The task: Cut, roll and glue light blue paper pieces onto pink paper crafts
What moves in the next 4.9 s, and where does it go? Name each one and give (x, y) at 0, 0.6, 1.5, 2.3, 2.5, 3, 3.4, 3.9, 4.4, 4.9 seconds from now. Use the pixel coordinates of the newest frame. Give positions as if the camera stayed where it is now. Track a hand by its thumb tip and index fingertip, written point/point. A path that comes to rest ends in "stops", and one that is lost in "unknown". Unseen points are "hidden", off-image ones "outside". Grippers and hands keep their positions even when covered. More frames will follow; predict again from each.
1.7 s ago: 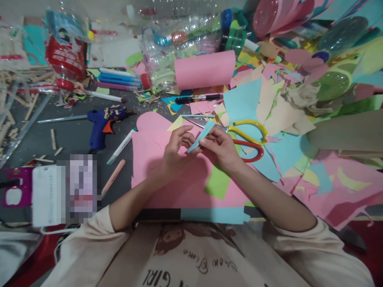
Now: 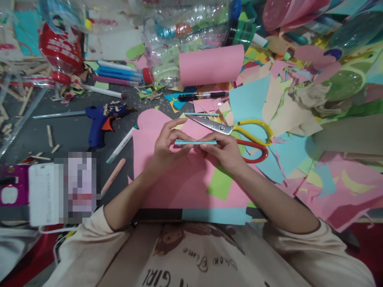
rolled light blue paper strip: (196, 143) (200, 141) (199, 141) (195, 140) (195, 140) (197, 138) (197, 141) (197, 142) (196, 135) (195, 133)
left hand: (198, 148)/(185, 121) (196, 145)/(191, 139) (196, 146)/(191, 144) (194, 143)/(193, 141) (195, 142)/(192, 141) (193, 141)/(179, 123) (196, 146)/(191, 135) (198, 145)/(191, 146) (189, 137)/(179, 136) (182, 132)/(177, 133)
right hand: (197, 145)/(200, 146) (201, 143)/(206, 143) (202, 140)/(205, 144) (203, 143)/(199, 139) (203, 143)/(201, 139) (205, 140)/(203, 139) (200, 144)/(198, 142) (199, 143)/(200, 144) (206, 137)/(207, 136) (208, 135)/(208, 133)

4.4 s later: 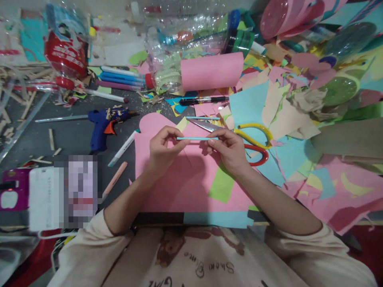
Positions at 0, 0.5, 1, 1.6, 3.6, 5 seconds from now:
blue hot glue gun: (104, 122) (104, 122) (104, 122) (104, 122) (104, 122) (156, 126)
rolled light blue paper strip: (197, 139) (196, 137) (192, 126) (203, 129) stops
pink arch-shaped paper cutout: (154, 123) (154, 123) (154, 123) (157, 124) (226, 125) (245, 121)
left hand: (191, 140)/(181, 140) (184, 136)/(179, 137) (180, 134)/(174, 136) (154, 125)/(149, 118) (167, 122)/(172, 119) (168, 136)/(156, 124)
right hand: (208, 140)/(209, 140) (210, 139)/(209, 137) (214, 134)/(213, 135) (213, 135)/(208, 139) (215, 134)/(210, 141) (217, 131)/(216, 145)

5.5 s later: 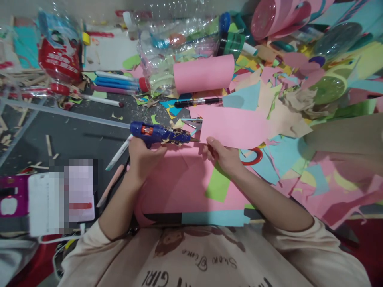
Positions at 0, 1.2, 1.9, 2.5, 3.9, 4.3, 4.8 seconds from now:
blue hot glue gun: (152, 135) (152, 134) (142, 128) (105, 111) (101, 122) stops
rolled light blue paper strip: (194, 132) (194, 132) (194, 132) (194, 132) (155, 111) (185, 129) (188, 133)
pink arch-shaped paper cutout: (233, 128) (230, 131) (227, 134) (225, 136) (233, 128) (228, 129) (226, 131)
left hand: (162, 143)/(157, 141) (153, 141)/(149, 142) (148, 136)/(145, 136) (126, 128)/(103, 114) (168, 118)/(170, 119) (193, 136)/(190, 121) (194, 140)/(195, 128)

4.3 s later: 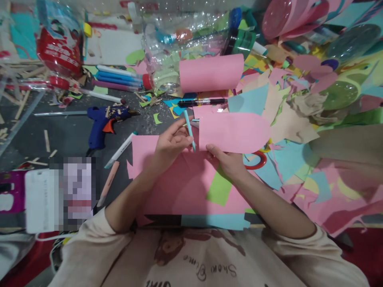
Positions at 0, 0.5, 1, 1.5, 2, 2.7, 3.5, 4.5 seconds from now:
rolled light blue paper strip: (190, 131) (192, 135) (194, 137) (189, 134) (181, 123) (198, 144) stops
pink arch-shaped paper cutout: (233, 132) (231, 134) (229, 136) (224, 134) (188, 147) (195, 165) stops
left hand: (198, 138)/(194, 122) (198, 142)/(199, 129) (197, 144)/(196, 129) (197, 143)/(187, 137) (181, 129)/(171, 120) (200, 150)/(193, 139) (200, 147)/(194, 143) (198, 149)/(195, 140)

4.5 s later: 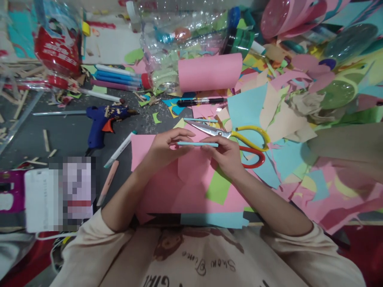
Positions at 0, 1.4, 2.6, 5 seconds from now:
pink arch-shaped paper cutout: (194, 166) (192, 167) (194, 167) (203, 191)
large pink paper sheet: (172, 178) (172, 178) (172, 178) (182, 192)
left hand: (197, 148)/(194, 139) (190, 149)/(181, 144) (192, 149)/(186, 145) (185, 178)/(188, 179)
right hand: (200, 146)/(198, 146) (202, 145)/(205, 144) (199, 148)/(196, 147) (195, 160)/(182, 157)

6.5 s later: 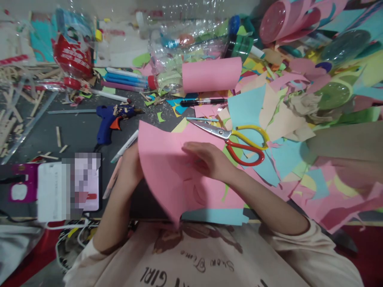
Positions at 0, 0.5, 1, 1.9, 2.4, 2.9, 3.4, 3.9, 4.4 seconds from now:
blue hot glue gun: (109, 118) (109, 118) (109, 118) (109, 118) (109, 118) (109, 118) (113, 115) (131, 117) (151, 119)
pink arch-shaped paper cutout: hidden hidden hidden (172, 118) (224, 138) (219, 139) (230, 131) (234, 128) (235, 125)
right hand: (193, 163)/(182, 149) (193, 160)/(187, 161) (210, 140)/(201, 131) (207, 152)/(199, 153) (227, 148)/(200, 139) (208, 139)/(208, 158) (213, 133)/(209, 152) (213, 133)/(208, 149) (212, 130)/(211, 147)

